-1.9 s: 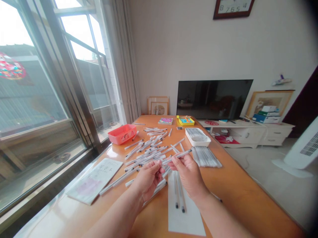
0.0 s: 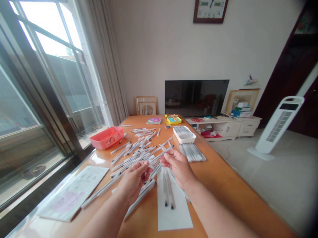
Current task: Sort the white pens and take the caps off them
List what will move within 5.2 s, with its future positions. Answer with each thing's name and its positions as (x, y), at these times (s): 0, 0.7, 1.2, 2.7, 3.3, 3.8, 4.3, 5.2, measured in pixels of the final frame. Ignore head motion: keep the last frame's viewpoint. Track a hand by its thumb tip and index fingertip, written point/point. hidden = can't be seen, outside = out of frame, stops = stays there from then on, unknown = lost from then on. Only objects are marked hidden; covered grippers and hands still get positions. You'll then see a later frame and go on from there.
white pen with black tip: (163, 154) (182, 143) (184, 150) hidden hidden hidden hidden hidden
left hand: (150, 162)/(148, 166) (154, 164)/(154, 168) (146, 159)/(147, 164) (123, 152)/(123, 155) (146, 174)/(145, 172) (142, 177)/(143, 179) (140, 176)/(142, 176) (126, 155)/(126, 157)
right hand: (166, 153)/(164, 155) (181, 148)/(182, 149) (187, 155)/(188, 155) (186, 153)/(188, 156) (177, 154)/(177, 156) (174, 156)/(174, 159) (172, 158)/(171, 162) (170, 160)/(170, 163)

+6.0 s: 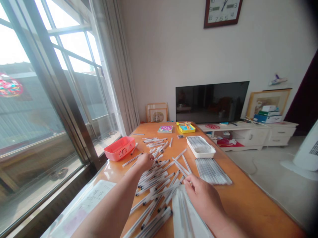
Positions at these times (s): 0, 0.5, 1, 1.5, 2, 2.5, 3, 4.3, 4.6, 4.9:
thin black ink refill: hidden hidden hidden (171, 163) (185, 178) (167, 167) hidden (142, 161) (140, 159) (139, 161)
white pen with black end: (204, 225) (204, 225) (204, 225) (204, 225) (204, 225) (204, 225) (204, 225) (206, 218) (191, 208) (189, 208)
left hand: (151, 163)/(153, 162) (153, 162)/(153, 162) (157, 158)/(155, 157) (168, 169)/(169, 168) (183, 189)/(182, 183) (167, 181)/(169, 173) unknown
right hand: (188, 181)/(187, 187) (187, 181)/(186, 187) (187, 181)/(187, 187) (188, 184)/(183, 168) (189, 182)/(182, 176) (192, 180)/(188, 166) (208, 173)/(204, 168) (195, 194)/(198, 192) (193, 185)/(195, 185) (193, 192)/(192, 191)

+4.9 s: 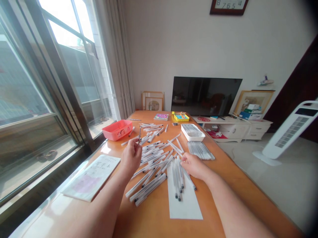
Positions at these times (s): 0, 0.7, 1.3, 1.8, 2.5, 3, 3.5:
thin black ink refill: (140, 137) (149, 145) (146, 143) (143, 142) (124, 136) (123, 134) (128, 140)
white pen with black end: (189, 179) (189, 179) (183, 178) (183, 177) (183, 177) (183, 177) hidden
left hand: (140, 146)/(139, 140) (147, 155)/(151, 158) (152, 165)/(152, 167) (143, 152)/(147, 152) (130, 145)/(132, 142) (130, 147)/(132, 143) (131, 151)/(134, 147)
right hand: (184, 163)/(183, 163) (183, 159)/(181, 159) (179, 164)/(177, 160) (184, 155)/(183, 152) (206, 137)/(210, 127) (186, 121)/(185, 119) (158, 115)/(160, 116)

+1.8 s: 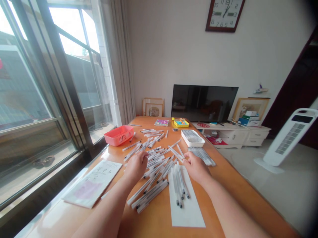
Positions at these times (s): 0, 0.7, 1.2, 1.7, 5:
thin black ink refill: (145, 147) (126, 141) (126, 140) (130, 145) hidden
bunch of white pens: (152, 133) (152, 133) (152, 133) (152, 133) (157, 152)
left hand: (145, 157)/(149, 157) (132, 150)/(134, 147) (132, 152)/(134, 148) (133, 157)/(136, 152) unknown
right hand: (185, 160)/(184, 158) (206, 143)/(209, 133) (186, 127)/(185, 125) (159, 121)/(161, 122) (163, 142)/(159, 142)

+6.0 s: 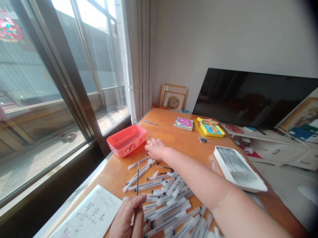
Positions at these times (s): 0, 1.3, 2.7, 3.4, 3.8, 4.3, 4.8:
thin black ink refill: hidden (145, 184) (154, 188) (158, 183) (162, 195) (168, 213) outside
right hand: (149, 153)/(148, 152) (173, 190)/(171, 189) outside/(196, 233) outside/(215, 237) (229, 236)/(223, 233) (254, 237)/(245, 232) outside/(223, 236)

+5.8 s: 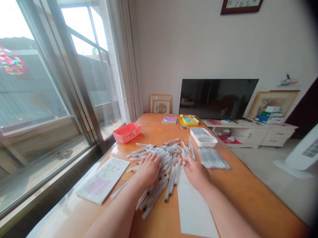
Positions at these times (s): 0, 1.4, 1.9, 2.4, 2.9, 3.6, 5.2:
thin black ink refill: hidden hidden hidden hidden (195, 151) (191, 157) hidden
translucent white pen barrel: hidden hidden hidden (144, 164) (165, 162) (171, 167) (174, 163)
left hand: (160, 164)/(161, 157) (174, 175)/(166, 160) (136, 165)/(137, 164) (135, 170)/(136, 167) (160, 168)/(160, 165) (167, 174)/(169, 172) (175, 172)/(174, 172)
right hand: (187, 165)/(184, 164) (186, 166)/(181, 162) (186, 162)/(183, 158) (187, 159)/(184, 154) (196, 151)/(193, 151) (191, 153)/(190, 155) (175, 165)/(171, 164)

